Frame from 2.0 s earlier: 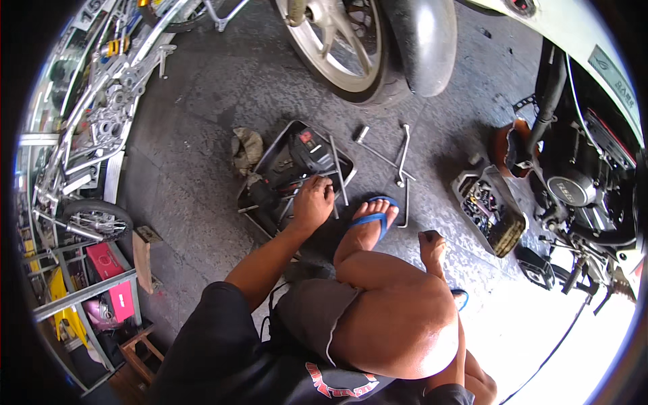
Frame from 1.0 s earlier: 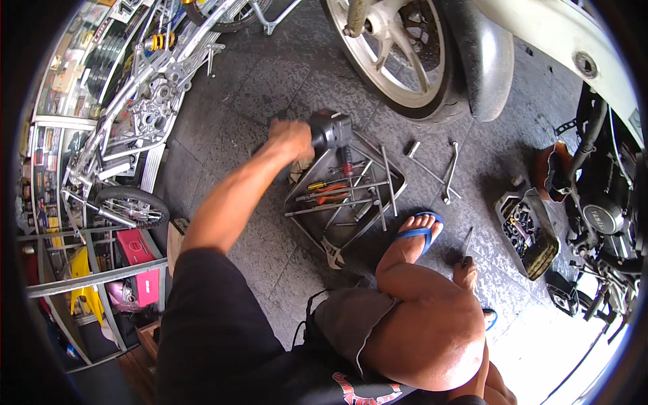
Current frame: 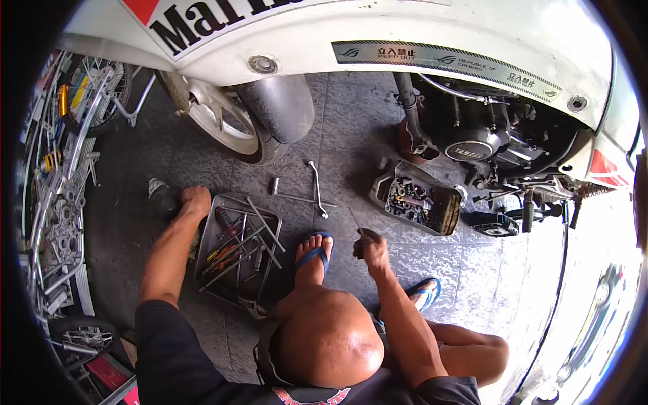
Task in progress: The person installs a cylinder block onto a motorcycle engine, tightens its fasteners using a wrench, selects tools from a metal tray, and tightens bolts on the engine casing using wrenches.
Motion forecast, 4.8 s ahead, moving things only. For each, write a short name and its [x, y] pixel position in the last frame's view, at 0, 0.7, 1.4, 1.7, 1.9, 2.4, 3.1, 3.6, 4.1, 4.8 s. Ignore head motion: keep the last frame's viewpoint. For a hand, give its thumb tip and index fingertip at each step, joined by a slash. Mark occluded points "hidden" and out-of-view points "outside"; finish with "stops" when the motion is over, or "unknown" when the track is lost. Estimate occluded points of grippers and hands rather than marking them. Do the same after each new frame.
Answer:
L-shaped socket wrench: [357, 225] [456, 159] [471, 141] [479, 158] [484, 167] [484, 168] [435, 166] [411, 160] [427, 161] [432, 144]
long T-handle socket wrench: [233, 267] [233, 267] [233, 267] [233, 267] [233, 267] [233, 267] [224, 232] [358, 244] [468, 228] [485, 202]
left hand: [204, 201]/[201, 198] [236, 228]/[229, 229] [226, 224]/[224, 222] [247, 217]/[244, 210] [246, 208]/[245, 205] [251, 234]/[249, 232] [233, 246]/[231, 241] [112, 241]/[199, 304] unknown
right hand: [367, 234]/[362, 230] [456, 183]/[449, 181] [476, 168]/[462, 165] [463, 179]/[444, 173] [467, 186]/[449, 181] [465, 187]/[449, 185] [379, 197]/[367, 199] [409, 204]/[380, 202] [449, 196]/[433, 198] [449, 164]/[453, 154]

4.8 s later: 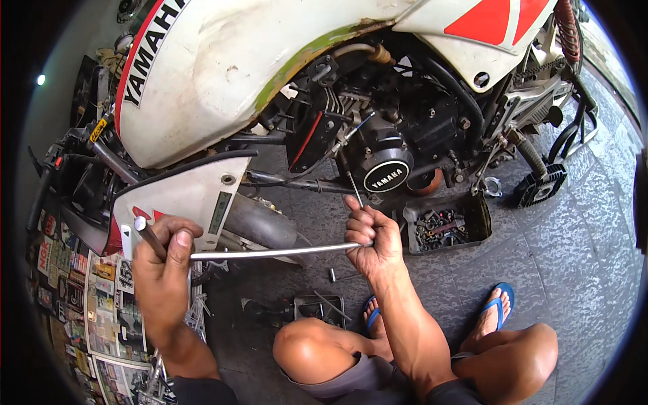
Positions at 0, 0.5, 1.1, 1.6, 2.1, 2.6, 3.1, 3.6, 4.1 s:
L-shaped socket wrench: [358, 196] [352, 198] [374, 172] [371, 173] [363, 176] [401, 170] [403, 168] [403, 166] [436, 138]
long T-handle socket wrench: [268, 253] [326, 282] [279, 270] [274, 248] [344, 262] [353, 252] [330, 245] [379, 247] [395, 232]
left hand: [179, 239]/[189, 249] [286, 283]/[302, 292] [188, 277]/[225, 280] [195, 271]/[211, 271] [341, 271]/[338, 268] [332, 268]/[323, 264] [276, 270]/[273, 259] [371, 261]/[363, 263] [374, 249]/[365, 247]
right hand: [363, 206]/[351, 200] [353, 212]/[344, 211] [382, 189]/[367, 185] [382, 182]/[368, 176] [366, 184]/[356, 182] [411, 180]/[397, 177] [417, 175]/[404, 168] [406, 171]/[395, 172] [451, 150]/[436, 147]

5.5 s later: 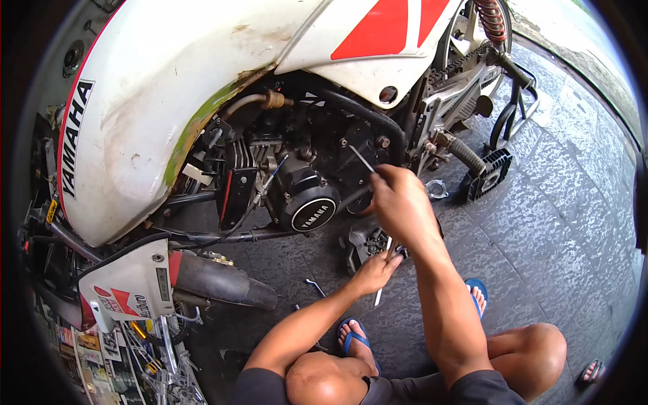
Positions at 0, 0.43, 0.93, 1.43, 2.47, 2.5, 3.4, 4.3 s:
L-shaped socket wrench: [364, 162] [377, 192] [374, 193] [366, 190] [352, 214] [352, 214] [341, 217] [291, 264]
long T-handle socket wrench: [389, 249] [350, 280] [326, 276] [375, 270] [319, 296] [320, 296] [378, 279] [312, 318]
left hand: [397, 258]/[393, 264] [331, 302]/[322, 300] [285, 305]/[283, 295] [381, 282]/[376, 281] [297, 318]/[286, 314] [294, 317]/[283, 313] [385, 283]/[382, 280] [297, 333]/[288, 334]
right hand: [379, 177]/[376, 180] [385, 207]/[374, 209] [382, 203]/[371, 204] [375, 204]/[374, 203] [359, 228]/[349, 229] [359, 227]/[349, 229] [361, 224]/[361, 220] [340, 254]/[331, 257]

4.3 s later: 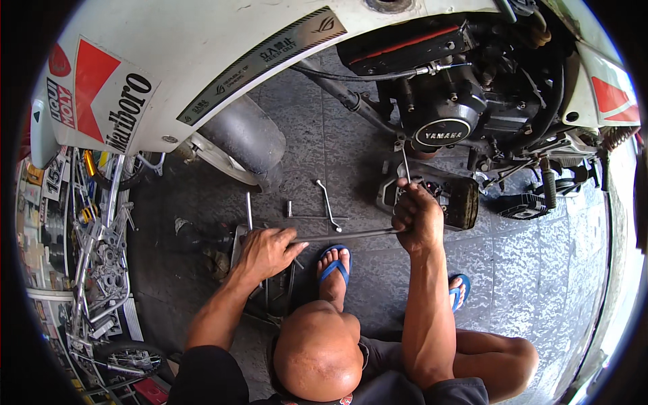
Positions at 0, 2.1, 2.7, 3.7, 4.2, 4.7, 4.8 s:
L-shaped socket wrench: [407, 169] [462, 179] stops
long T-handle socket wrench: [339, 236] [433, 257] [420, 241] [412, 221] [417, 225] [421, 233] [418, 234]
left hand: [303, 244]/[289, 239] [442, 227]/[437, 246] [420, 163]/[420, 183] [410, 294]/[405, 290] [425, 277]/[420, 285] [430, 255]/[422, 266] [433, 248]/[424, 258]
right hand: [415, 184]/[404, 182] [415, 322]/[425, 300] [424, 277]/[410, 268] [401, 300]/[399, 299] [410, 309]/[412, 294] [478, 293]/[471, 285] [502, 280]/[495, 270]

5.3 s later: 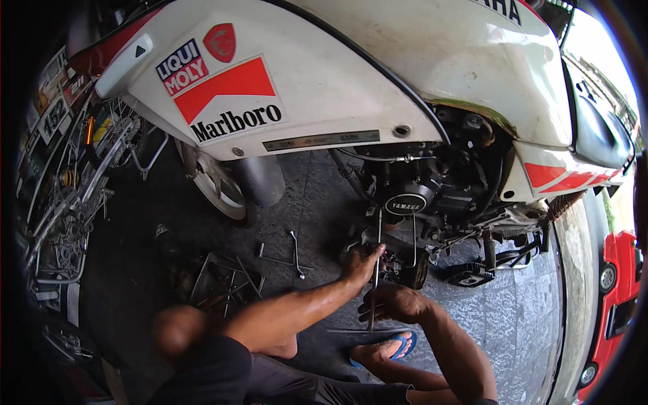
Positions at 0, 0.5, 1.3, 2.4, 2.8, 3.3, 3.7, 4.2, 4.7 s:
L-shaped socket wrench: [414, 240] [414, 240] [414, 240] [397, 238] [411, 242] [414, 240] [412, 234] stops
long T-handle socket wrench: [376, 273] [373, 273] [375, 281] [344, 300] stops
left hand: [384, 246]/[383, 251] [381, 213]/[384, 217] [378, 202]/[383, 210] [415, 226]/[414, 232] [420, 227]/[422, 234] [420, 223]/[421, 231] [414, 220]/[414, 223] [402, 216]/[403, 220] [401, 212]/[402, 218]
right hand: [374, 293]/[365, 301] [365, 297]/[372, 302] [363, 306]/[369, 311] [420, 262]/[418, 260] [415, 264]/[416, 264] [413, 261]/[415, 260] [407, 254]/[402, 254] [405, 247]/[399, 247] [402, 238]/[400, 245]

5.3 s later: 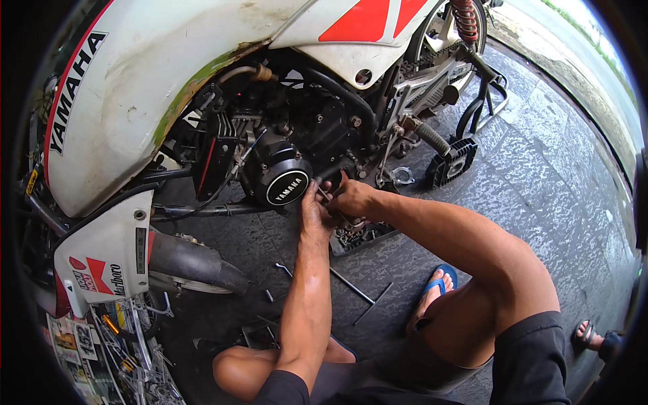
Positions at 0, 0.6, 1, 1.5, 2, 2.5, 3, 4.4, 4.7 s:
L-shaped socket wrench: [324, 193] [332, 174] [338, 170] [353, 181] [349, 181] [345, 180] [343, 177] [335, 134] [339, 133]
left hand: [316, 179]/[323, 181] [337, 208]/[338, 207] [336, 165]/[343, 167] [339, 162]/[348, 165] [338, 161]/[345, 166] [336, 163]/[344, 167] [333, 164]/[342, 167] [362, 205]/[365, 214] [346, 168]/[353, 174]
right hand: [327, 205]/[336, 214] [350, 198]/[354, 197] [346, 187]/[351, 188] [367, 206]/[362, 201] [352, 189]/[359, 194] [349, 191]/[358, 197] [348, 191]/[354, 194] [350, 149]/[357, 154] [352, 144]/[357, 150]

